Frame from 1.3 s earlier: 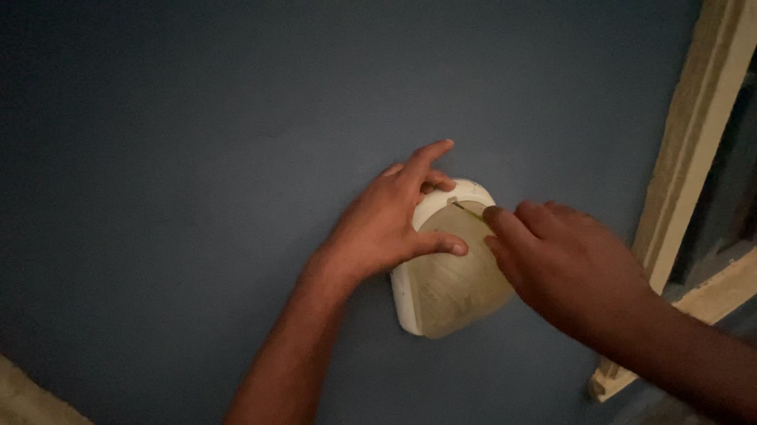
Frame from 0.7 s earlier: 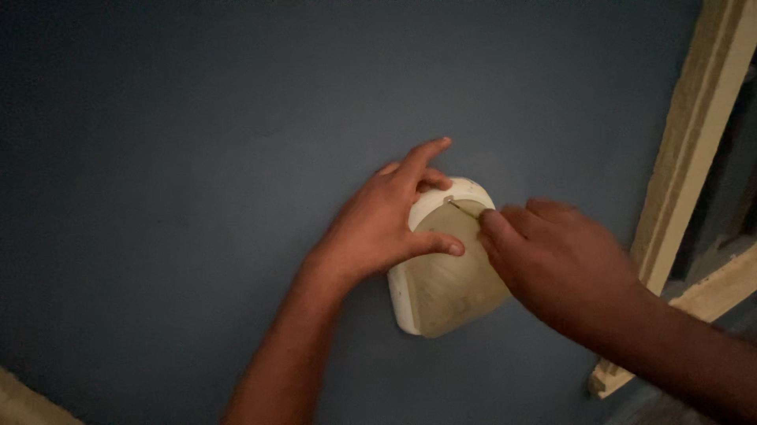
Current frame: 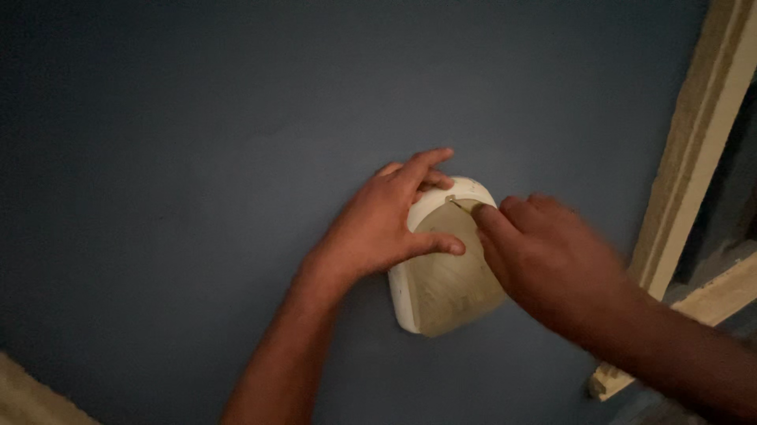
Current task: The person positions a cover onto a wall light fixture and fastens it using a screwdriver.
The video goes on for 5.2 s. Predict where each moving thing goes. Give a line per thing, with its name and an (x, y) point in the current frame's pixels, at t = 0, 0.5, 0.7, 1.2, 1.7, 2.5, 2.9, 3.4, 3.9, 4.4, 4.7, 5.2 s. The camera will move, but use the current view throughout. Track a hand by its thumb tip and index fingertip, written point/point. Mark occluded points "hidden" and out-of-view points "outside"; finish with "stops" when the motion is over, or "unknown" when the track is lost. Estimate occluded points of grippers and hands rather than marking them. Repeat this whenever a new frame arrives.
yellow-green screwdriver: (471, 213) (476, 221) (475, 221) (467, 213) (482, 223) (482, 220) (487, 218) (487, 219) (490, 217) (478, 217) stops
left hand: (470, 259)/(450, 151) (470, 265)/(448, 161) (468, 265)/(448, 170) (445, 205)/(457, 198) (437, 201)/(453, 196) (434, 189)/(447, 163) (453, 178)/(450, 155) (371, 208)/(449, 130) (378, 213)/(437, 133) (386, 221)/(439, 134) (389, 224)/(444, 135) (390, 226)/(446, 137)
right hand: (490, 254)/(481, 219) (509, 264)/(484, 219) (507, 266)/(481, 222) (480, 241)/(481, 228) (502, 261)/(493, 221) (509, 260)/(501, 230) (511, 256)/(498, 224) (518, 251)/(497, 224) (503, 247)/(498, 216) (514, 254)/(488, 212) (521, 257)/(482, 209) (521, 254)/(482, 209)

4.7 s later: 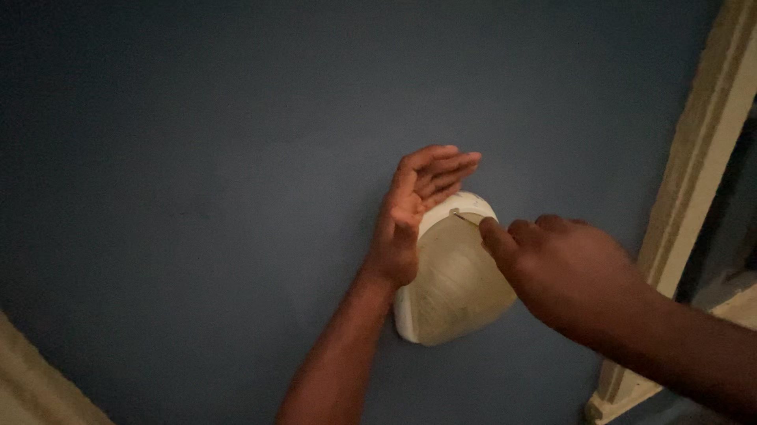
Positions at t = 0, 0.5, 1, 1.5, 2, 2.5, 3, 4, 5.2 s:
yellow-green screwdriver: (477, 224) (476, 223) (476, 224) (476, 225) (477, 225) (545, 210) (636, 195) (676, 170) (684, 172)
left hand: (400, 219)/(451, 149) (401, 221)/(453, 150) (410, 223)/(455, 151) (409, 225)/(456, 151) (432, 222)/(464, 151) (407, 254)/(448, 179) (360, 255)/(441, 170) (344, 258)/(426, 138) (348, 260)/(427, 141)
right hand: (518, 264)/(483, 218) (518, 262)/(484, 218) (517, 266)/(485, 220) (506, 271)/(489, 231) (492, 244)/(496, 241) (557, 228)/(539, 218) (654, 185)/(582, 163) (705, 158)/(613, 126) (713, 160)/(618, 130)

